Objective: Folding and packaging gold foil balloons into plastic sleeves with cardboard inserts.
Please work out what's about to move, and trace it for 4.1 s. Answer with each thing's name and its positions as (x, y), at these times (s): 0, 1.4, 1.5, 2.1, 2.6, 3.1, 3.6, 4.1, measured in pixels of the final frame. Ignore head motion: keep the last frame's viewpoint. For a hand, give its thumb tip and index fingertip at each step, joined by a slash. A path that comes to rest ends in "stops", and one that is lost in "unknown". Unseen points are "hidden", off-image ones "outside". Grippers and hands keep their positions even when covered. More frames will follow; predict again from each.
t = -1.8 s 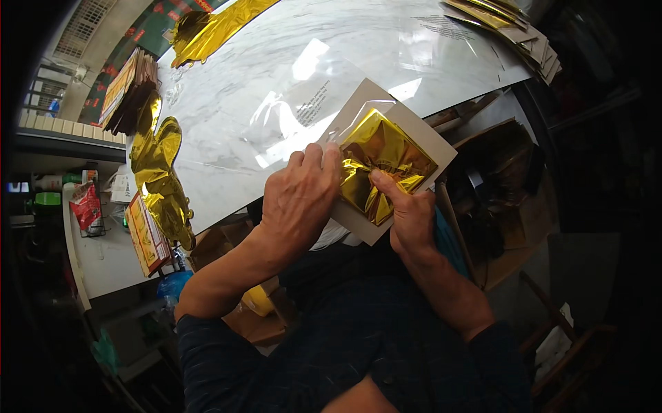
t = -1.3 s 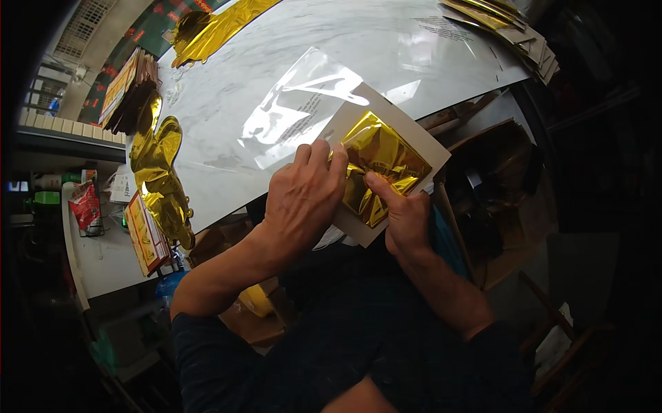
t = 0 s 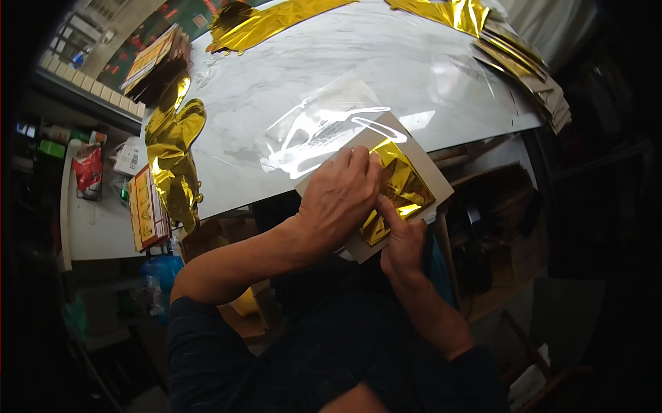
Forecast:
folded gold foil balloon: (391, 190) (379, 194) (377, 194) (369, 199) (362, 205) (366, 192) (352, 200) (367, 185)
brown cardboard insert: (379, 186) (358, 188) (355, 189) (350, 191) (345, 194) (353, 188) (340, 193) (359, 182)
clear plastic sleeve: (326, 129) (306, 138) (303, 141) (307, 144) (301, 142) (313, 137) (297, 142) (321, 123)
left hand: (361, 186)/(370, 155) (365, 169)/(361, 153) (359, 168)/(355, 151) (359, 173)/(360, 160) (365, 173)/(361, 158) (361, 177)/(352, 168) (349, 176)/(345, 171) (332, 179)/(338, 157)
right hand: (380, 197)/(385, 187) (374, 195)/(375, 186) (371, 196)/(368, 188) (380, 211)/(373, 218) (376, 214)/(368, 223) (380, 211)/(370, 218) (366, 215)/(356, 224) (381, 207)/(371, 211)

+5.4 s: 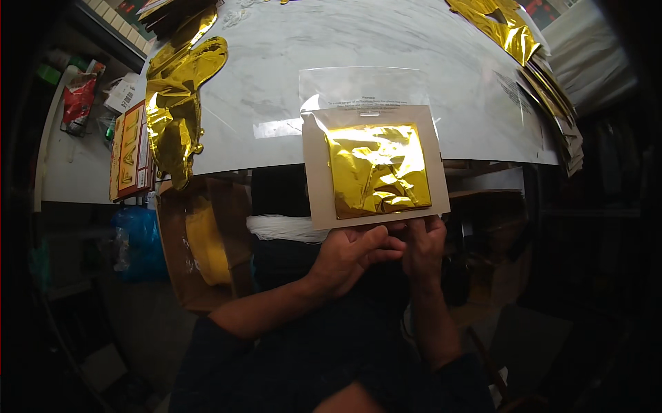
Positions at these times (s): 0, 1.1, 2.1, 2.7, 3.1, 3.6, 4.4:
folded gold foil balloon: (378, 169) (361, 162) (358, 161) (368, 167) (359, 160) (360, 164) (353, 166)
brown cardboard insert: (375, 166) (361, 156) (356, 156) (365, 162) (358, 156) (358, 159) (352, 163)
clear plastic sleeve: (369, 129) (359, 120) (351, 133) (364, 139) (357, 150) (358, 157) (352, 163)
left hand: (379, 228)/(391, 217) (347, 199)/(363, 198) (344, 198)/(359, 197) (352, 206)/(367, 203) (345, 201)/(363, 201) (338, 228)/(344, 219) (327, 294)/(323, 293)
right hand: (409, 212)/(404, 199) (416, 185)/(405, 177) (376, 203)/(375, 189) (386, 211)/(384, 198) (380, 219)/(372, 228) (373, 221)/(361, 220) (374, 211)/(361, 213)

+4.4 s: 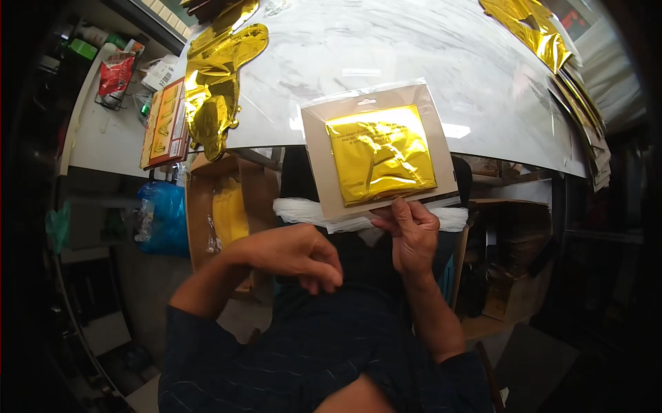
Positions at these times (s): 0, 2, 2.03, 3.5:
folded gold foil balloon: (381, 154) (393, 150) stops
brown cardboard insert: (380, 151) (391, 140) stops
clear plastic sleeve: (380, 151) (391, 140) stops
left hand: (342, 278)/(338, 278) (378, 84)/(379, 82) (378, 83)/(379, 81) (380, 84)/(395, 75)
right hand: (398, 200)/(385, 202) (402, 203)/(399, 200) (403, 202)/(400, 199) (407, 74)/(414, 80)

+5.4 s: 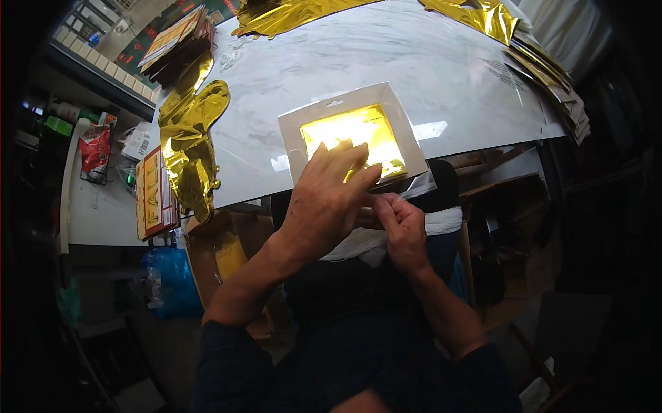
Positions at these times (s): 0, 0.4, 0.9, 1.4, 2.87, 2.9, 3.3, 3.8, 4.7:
folded gold foil balloon: (354, 142) (362, 142) (348, 111) (348, 110) (344, 106) (349, 106) (350, 101) (347, 99) (358, 106)
brown cardboard insert: (353, 139) (360, 138) (348, 106) (351, 104) (339, 99) (343, 99) (345, 97) (342, 96) (353, 100)
clear plastic sleeve: (355, 147) (362, 145) (351, 115) (354, 111) (341, 106) (346, 106) (349, 108) (347, 106) (355, 112)
left hand: (360, 195)/(373, 168) (363, 188)/(377, 166) (361, 153)/(367, 133) (341, 76)/(340, 67) (382, 136)/(388, 88) (383, 139)/(390, 91) (383, 143)/(389, 98) (382, 138)/(386, 95) (377, 139)/(391, 98)
right hand: (377, 200)/(361, 199) (381, 195)/(365, 197) (425, 171)/(411, 179) (483, 70)/(482, 65) (461, 74)/(460, 73) (461, 97)/(459, 93) (453, 139)/(451, 133) (450, 140)/(448, 134) (406, 108)/(415, 101)

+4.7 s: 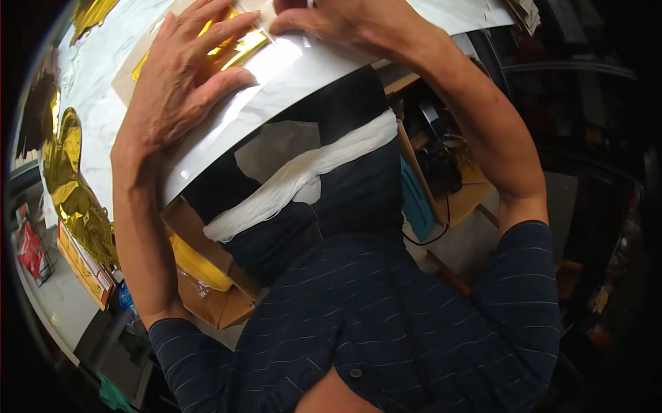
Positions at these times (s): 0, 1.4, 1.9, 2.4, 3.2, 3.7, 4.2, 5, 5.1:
folded gold foil balloon: (207, 50) (216, 46) (211, 50) (210, 50) (206, 48) (202, 62) (210, 69) (212, 76) (210, 75)
brown cardboard insert: (197, 46) (208, 44) (203, 46) (203, 46) (200, 46) (199, 57) (206, 65) stops
clear plastic sleeve: (205, 60) (215, 56) (212, 58) (210, 59) (208, 57) (207, 65) (212, 72) (209, 70) (205, 70)
left hand: (248, 79)/(252, 17) (267, 81)/(265, 21) (269, 77)/(265, 15) (266, 77)/(261, 14) (263, 75)/(256, 9) (247, 159)/(233, 105) (233, 151)/(233, 122) (199, 135)/(191, 121) (198, 127)/(187, 114)
right hand: (276, 22)/(289, 8) (370, 64)/(356, 78) (314, 49)/(322, 35) (321, 60)/(328, 42) (395, 93)/(392, 88) (353, 80)/(366, 56) (309, 68)/(311, 49) (312, 69)/(321, 65) (311, 66)/(324, 58)

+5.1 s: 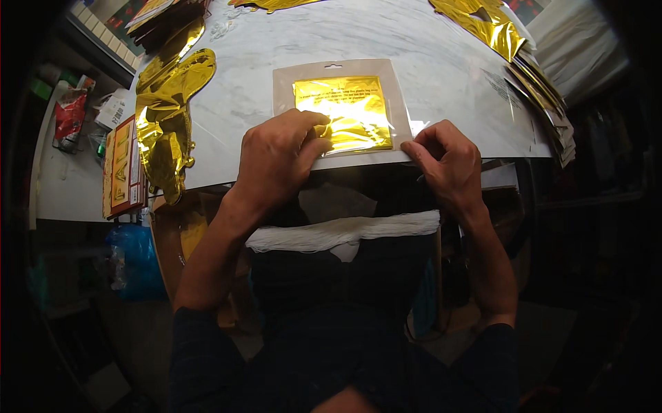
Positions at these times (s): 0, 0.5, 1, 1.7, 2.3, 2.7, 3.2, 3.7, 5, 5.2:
folded gold foil balloon: (341, 114) (341, 109) (341, 107) (375, 49) (570, 73) (546, 85) (537, 69) hidden hidden hidden
brown cardboard insert: (340, 108) (340, 105) (340, 101) (383, 36) (572, 76) (547, 87) (538, 71) hidden hidden hidden
clear plastic sleeve: (340, 108) (340, 105) (340, 101) (383, 36) (572, 76) (547, 87) (538, 71) hidden hidden hidden
gold foil letter A balloon: (482, 23) (482, 23) (482, 23) (482, 23) (482, 23) (482, 23) (482, 23) (480, 17) (493, 11) (573, 42)
left hand: (322, 141)/(321, 127) (370, 177)/(378, 115) (376, 185)/(379, 122) (311, 120)/(255, 58) (284, 111)/(259, 75) (289, 127)/(271, 86) (304, 128)/(287, 86) (305, 136)/(293, 94) (448, 21)/(441, 17) (468, 26)/(463, 21)
right hand: (411, 145)/(421, 144) (410, 137)/(426, 136) (412, 81)/(423, 91) (448, 60)/(446, 61) (587, 104)/(587, 108) (568, 98)/(569, 104) (549, 64)/(552, 66) (453, 21)/(458, 22) (525, 1)/(525, 7) unknown

